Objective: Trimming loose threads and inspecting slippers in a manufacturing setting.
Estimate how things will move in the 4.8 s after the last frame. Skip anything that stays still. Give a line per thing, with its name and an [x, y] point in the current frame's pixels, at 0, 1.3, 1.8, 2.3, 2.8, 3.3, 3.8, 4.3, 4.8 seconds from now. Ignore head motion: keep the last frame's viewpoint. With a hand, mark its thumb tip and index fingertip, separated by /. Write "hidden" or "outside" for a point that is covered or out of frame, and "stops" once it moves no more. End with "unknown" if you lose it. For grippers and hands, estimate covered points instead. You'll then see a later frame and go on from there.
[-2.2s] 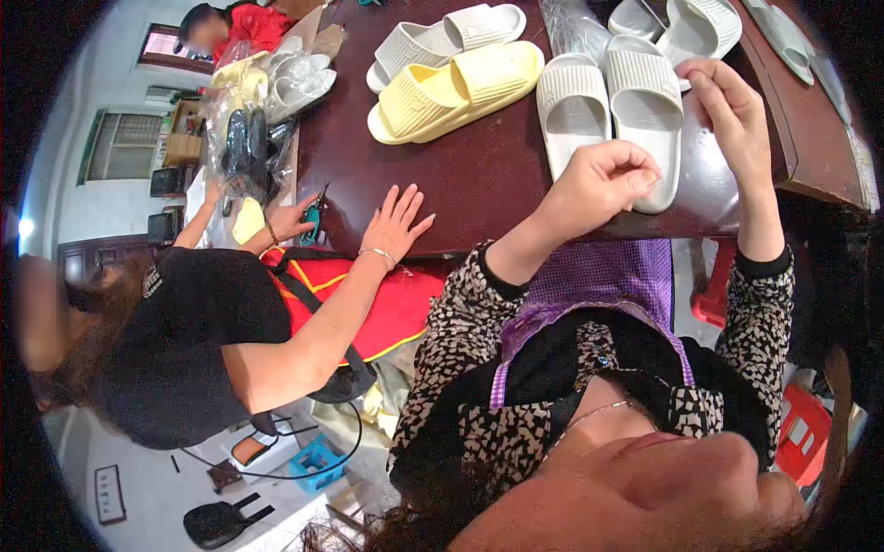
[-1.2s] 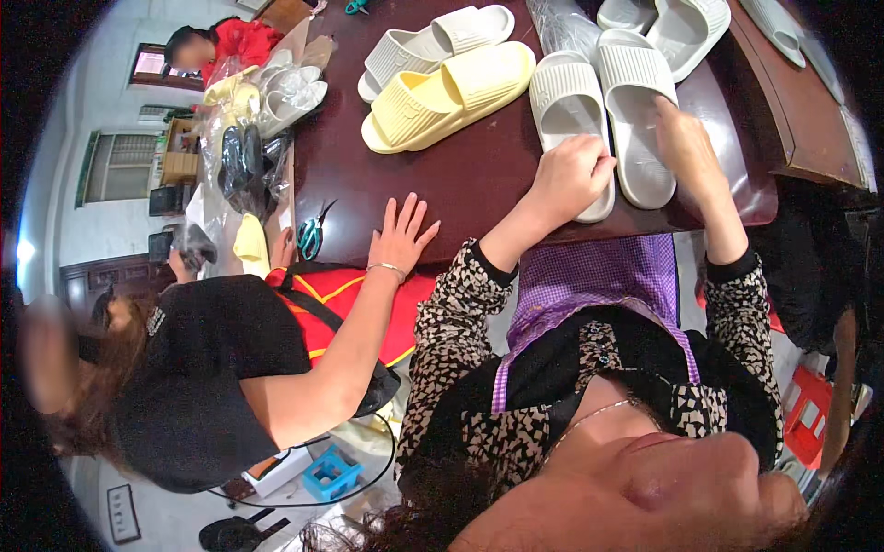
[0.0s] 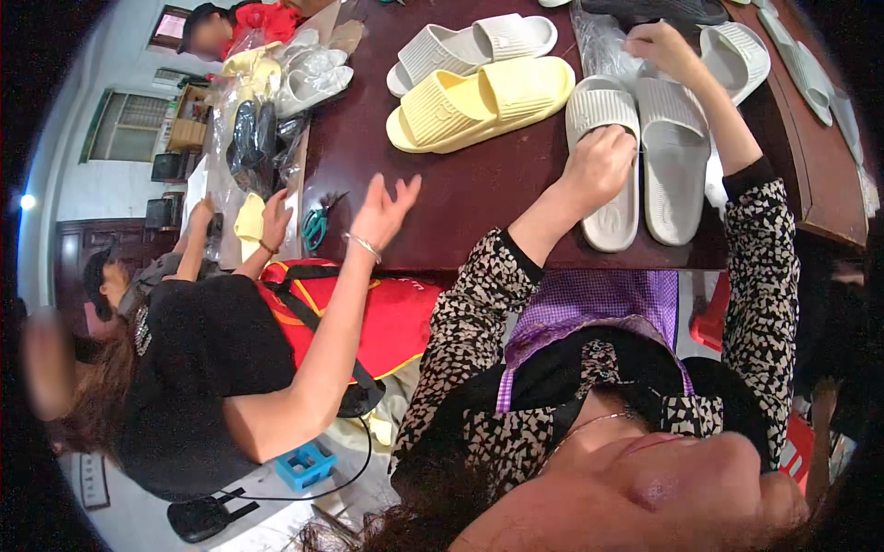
thin clear plastic tie: [628, 83] [600, 91] [604, 93] [601, 94] [598, 90] [595, 87] [595, 85] [601, 78] [603, 78]
left hand: [632, 154]/[629, 152] [593, 98]/[594, 99] [596, 85]/[600, 86] [593, 86]/[595, 86] [592, 83]/[593, 83] [589, 85]/[589, 85] [590, 84]/[588, 81] [596, 77]/[592, 76] [598, 79]/[596, 76]
right hand: [631, 42]/[632, 42] [612, 82]/[601, 78] [614, 89]/[611, 88] [609, 93]/[607, 94] [607, 87]/[606, 88] [602, 88]/[603, 89] [606, 85]/[605, 84] [611, 78]/[611, 77] [611, 75]/[614, 73]

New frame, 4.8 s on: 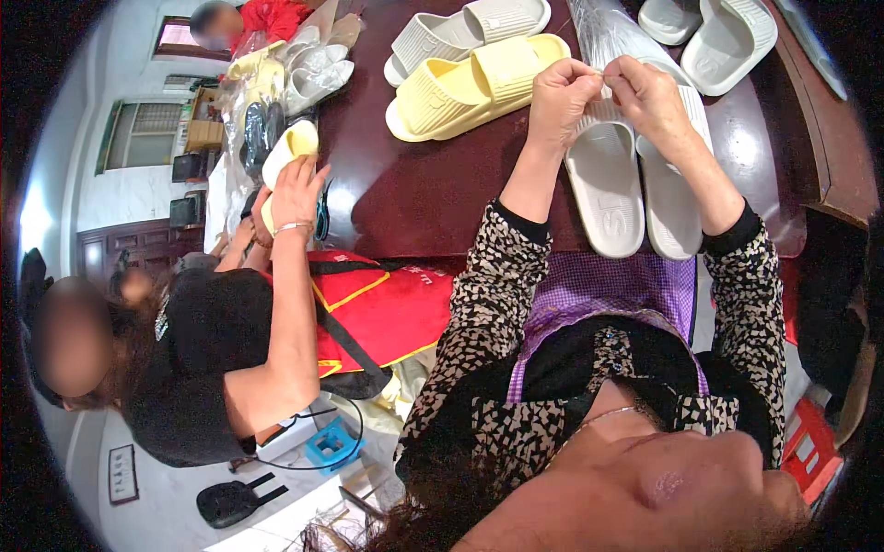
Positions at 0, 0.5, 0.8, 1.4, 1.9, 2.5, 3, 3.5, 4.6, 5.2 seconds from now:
light grey ribbed slipper: [604, 167] [604, 167] [604, 167] [546, 221] [621, 190] hidden hidden hidden hidden hidden
light grey ribbed slipper: [671, 172] [671, 172] [671, 172] [603, 192] [653, 114] hidden hidden hidden hidden hidden
thin clear plastic tie: [604, 79] [641, 87] [604, 63] [515, 140] hidden hidden hidden hidden hidden hidden
left hand: [599, 81]/[596, 77] [635, 89]/[636, 86] [598, 68]/[599, 67] [485, 144]/[488, 142] [479, 147]/[478, 142] [497, 161]/[488, 152] [416, 200]/[383, 202] [428, 188]/[394, 190] [559, 196]/[552, 197] [562, 179]/[554, 182]
right hand: [612, 77]/[614, 75] [648, 86]/[646, 85] [664, 62]/[659, 50] [573, 216]/[562, 201] [638, 154]/[648, 153] [639, 82]/[627, 71] [611, 134]/[605, 129] [610, 135]/[603, 128] [604, 136]/[598, 131] [603, 141]/[598, 134]

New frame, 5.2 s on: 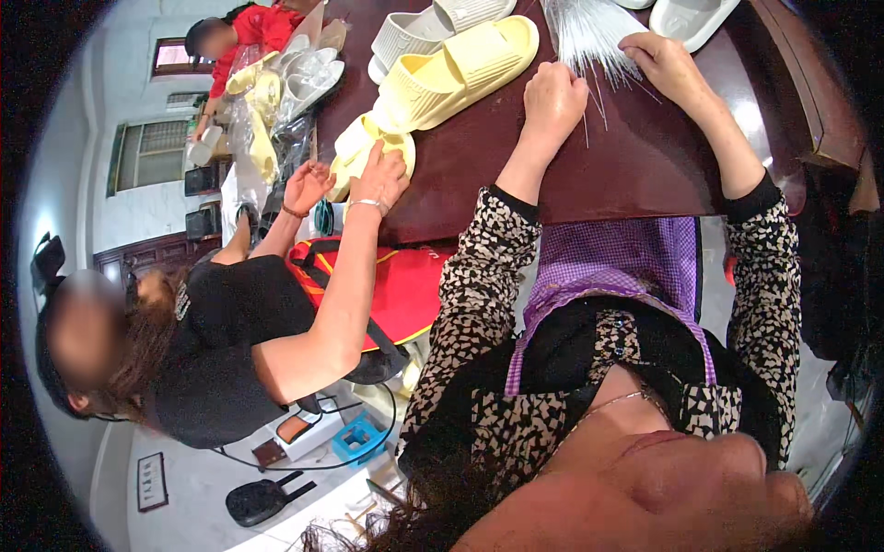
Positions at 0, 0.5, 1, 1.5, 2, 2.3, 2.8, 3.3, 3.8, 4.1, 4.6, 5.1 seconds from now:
thin clear plastic tie: hidden hidden hidden hidden hidden hidden hidden hidden [608, 38] [610, 19] [622, 33] [758, 85]
bundle of clear plastic ties in a bag: [588, 28] [588, 28] [588, 28] [588, 28] [588, 28] [588, 28] [588, 28] [588, 28] outside outside outside outside
left hand: [578, 81]/[569, 84] [576, 79]/[568, 82] [585, 103]/[568, 99] [566, 95]/[561, 94] [571, 96]/[562, 89] [575, 95]/[567, 92] [571, 92]/[569, 88] [563, 60]/[561, 50] [599, 49]/[598, 34] [590, 31]/[575, 4] [606, 29]/outside [598, 29]/[570, 0]
right hand: [631, 49]/[626, 41] [630, 54]/[625, 45] [633, 52]/[627, 44] [611, 62]/[599, 54] [596, 75]/[586, 71] [589, 71]/[588, 69] [591, 72]/[583, 66] [610, 64]/[598, 56] [625, 7]/[612, 5] outside/[621, 0] [641, 41]/[633, 38] [781, 106]/[774, 100]

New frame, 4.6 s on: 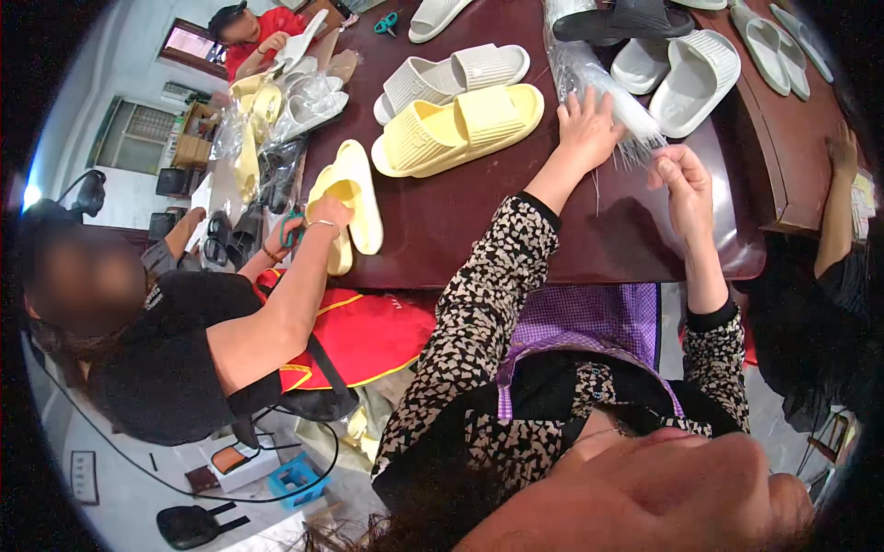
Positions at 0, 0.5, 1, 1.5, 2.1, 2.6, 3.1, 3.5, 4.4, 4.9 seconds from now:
yellow ribbed slipper: [435, 141] [435, 141] [435, 141] [424, 135] [501, 152] [489, 160] [544, 183] [534, 179] stops
yellow ribbed slipper: [486, 117] [486, 117] [486, 117] [475, 119] [577, 152] [655, 184] [622, 165] [596, 178] stops
thin clear plastic tie: [649, 149] [742, 202] [743, 280] [739, 171] hidden hidden hidden [620, 154] [585, 208] [597, 169]
bundle of clear plastic ties in a bag: [601, 91] [585, 88] [559, 101] stops
left hand: [622, 128]/[606, 91] [610, 121]/[591, 88] [552, 103]/[525, 75] [413, 116]/[387, 105] [489, 150]/[462, 123] [467, 153]/[454, 124] [550, 162]/[567, 135] [633, 190]/[641, 163] [565, 248]/[561, 246] [576, 205]/[570, 209]
right hand: [663, 160]/[656, 155] [756, 220]/[752, 214] [817, 301]/[817, 287] [757, 214]/[745, 197] [630, 163]/[622, 151] [724, 186]/[712, 182] [653, 94]/[651, 94] [627, 70]/[598, 71] [608, 177]/[605, 159] [629, 154]/[628, 142]

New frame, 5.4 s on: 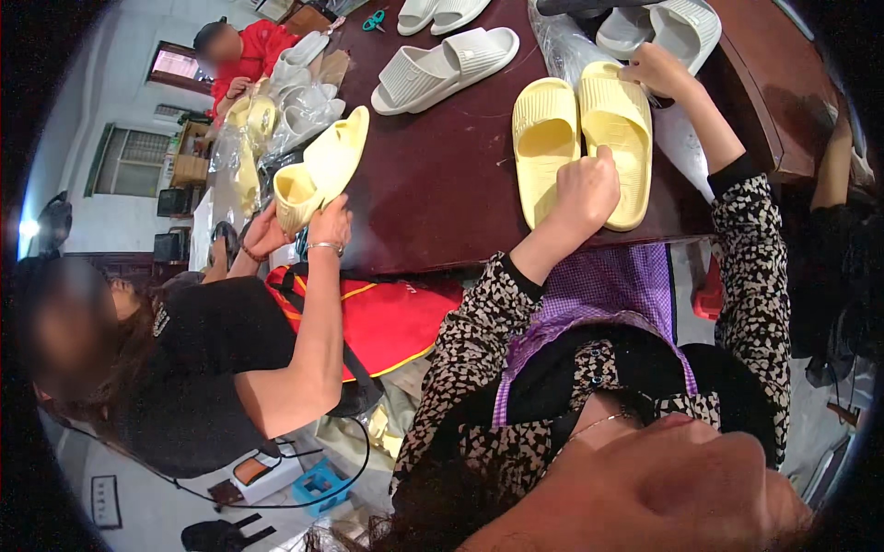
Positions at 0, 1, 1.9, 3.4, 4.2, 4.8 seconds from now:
thin clear plastic tie: [610, 110] [608, 94] [556, 97] [581, 77] [586, 76] [574, 72]
left hand: [608, 165]/[601, 168] [593, 160]/[590, 157] [602, 160]/[601, 157] [570, 72]/[572, 74] stops
right hand: [622, 72]/[635, 67] [622, 46]/[623, 46] [561, 91]/[562, 89] [593, 80]/[593, 81] [592, 82]/[591, 81] [583, 76]/[583, 77]

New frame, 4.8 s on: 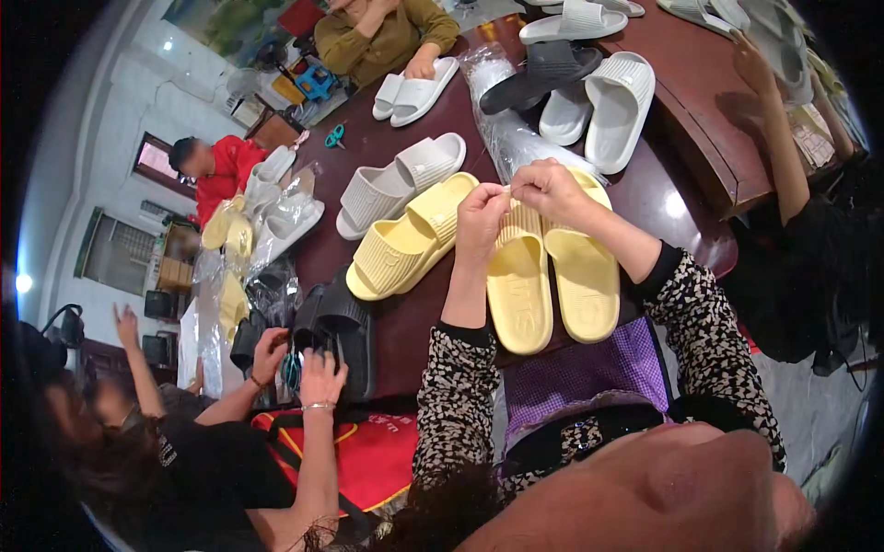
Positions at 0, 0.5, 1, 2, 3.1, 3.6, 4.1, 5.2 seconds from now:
yellow ribbed slipper: [518, 273] [518, 273] [518, 273] [518, 273] [518, 273] [518, 273] [518, 273] [648, 80]
yellow ribbed slipper: [583, 259] [583, 259] [583, 259] [583, 259] [583, 259] [583, 259] [583, 259] [696, 100]
left hand: [505, 194]/[506, 193] [484, 186]/[484, 181] outside/[387, 550] [297, 508]/[327, 476] [467, 318]/outside [343, 362]/[183, 158] [335, 246]/[293, 218] [367, 286]/[371, 285]
right hand: [519, 190]/[518, 190] [516, 181]/[516, 178] [522, 178]/[517, 167] [534, 160]/[523, 150] unknown

